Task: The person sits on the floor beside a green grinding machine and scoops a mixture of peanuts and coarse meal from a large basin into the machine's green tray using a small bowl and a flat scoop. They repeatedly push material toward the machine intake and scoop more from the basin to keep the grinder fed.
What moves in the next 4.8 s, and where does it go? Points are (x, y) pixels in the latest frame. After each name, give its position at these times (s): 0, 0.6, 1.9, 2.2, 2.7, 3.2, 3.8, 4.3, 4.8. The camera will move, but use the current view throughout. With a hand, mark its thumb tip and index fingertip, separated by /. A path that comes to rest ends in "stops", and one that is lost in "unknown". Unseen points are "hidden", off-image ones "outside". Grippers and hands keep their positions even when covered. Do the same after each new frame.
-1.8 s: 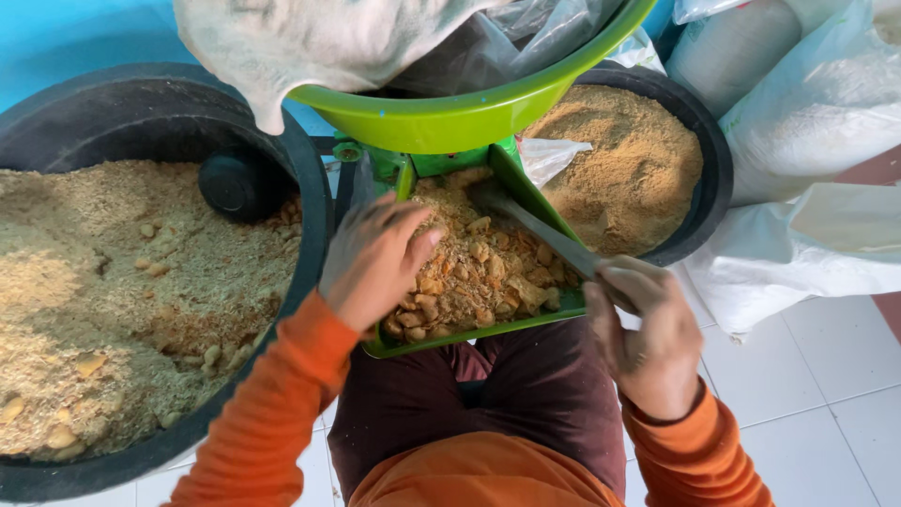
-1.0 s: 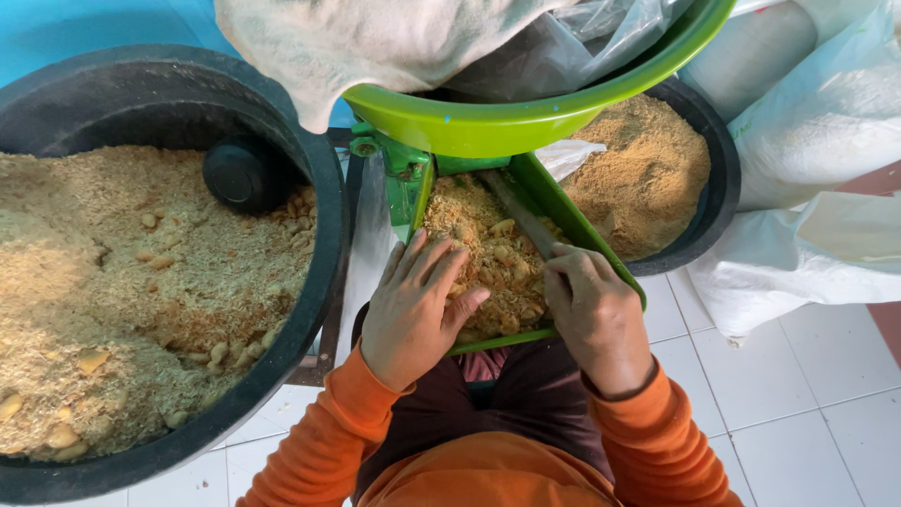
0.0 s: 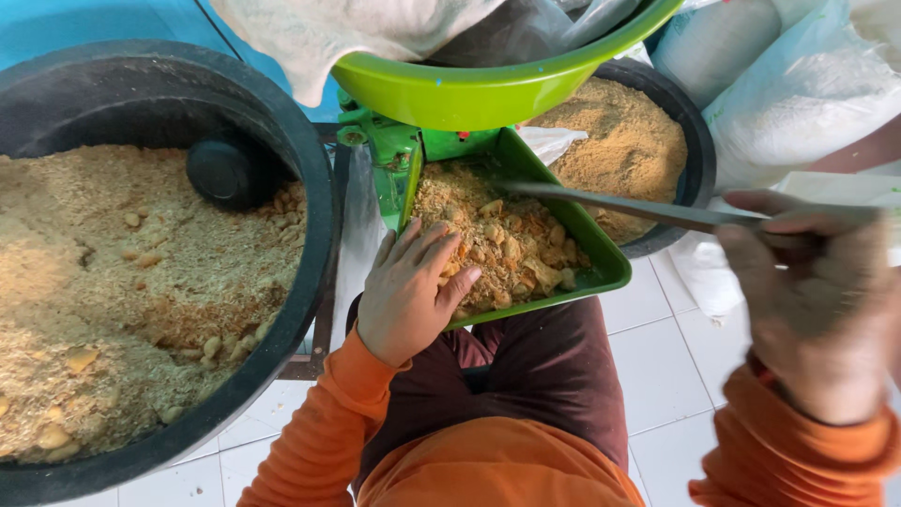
long flat wooden scoop: (650, 211) (616, 233) (564, 209) (523, 209) (518, 203) (693, 234) (568, 220) (520, 203) (674, 245)
right hand: (728, 243)/(770, 236) (665, 259)/(716, 253) (628, 252)/(636, 234) (554, 249)/(567, 237) (543, 242)/(555, 230) (778, 257)/(786, 236) (618, 264)/(638, 255) (544, 243)/(554, 231) (752, 289)/(783, 281)

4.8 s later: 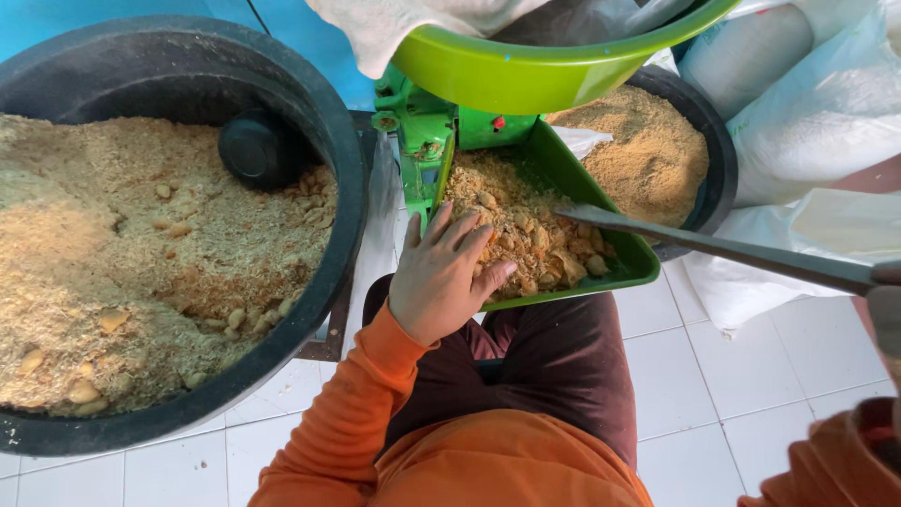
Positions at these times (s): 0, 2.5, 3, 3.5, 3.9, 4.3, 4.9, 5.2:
long flat wooden scoop: (704, 244) hidden (583, 197) (557, 196) (642, 234) (556, 197) (666, 237) (599, 211)

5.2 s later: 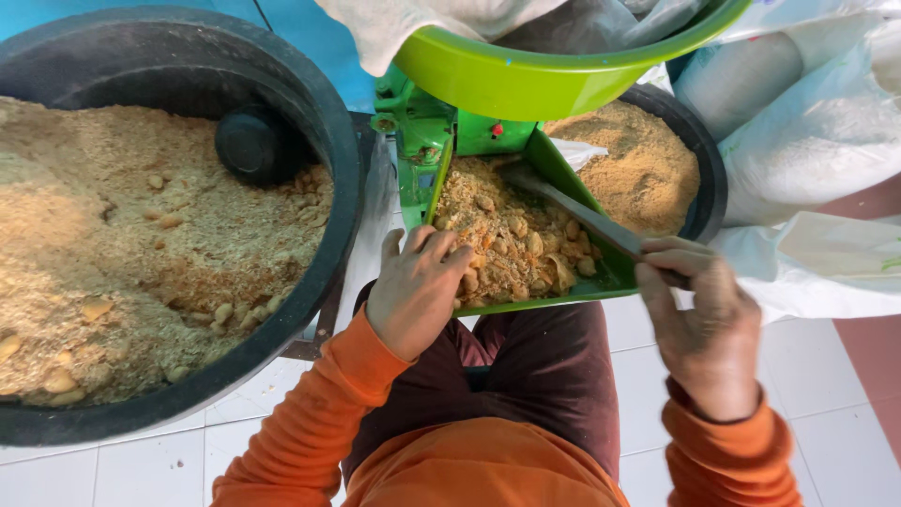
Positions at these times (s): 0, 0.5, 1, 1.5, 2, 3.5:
long flat wooden scoop: (591, 221) (553, 201) (593, 221) (570, 215) (611, 223) (539, 202)
left hand: (447, 282)/(465, 254) (454, 284)/(458, 275) (455, 282)/(453, 285) (456, 277)/(462, 275) (474, 174)/(478, 158) (430, 250)/(433, 243)
right hand: (644, 270)/(663, 260) (583, 250)/(595, 239) (654, 269)/(673, 257) (611, 259)/(631, 253) (669, 265)/(692, 261) (558, 246)/(569, 237)

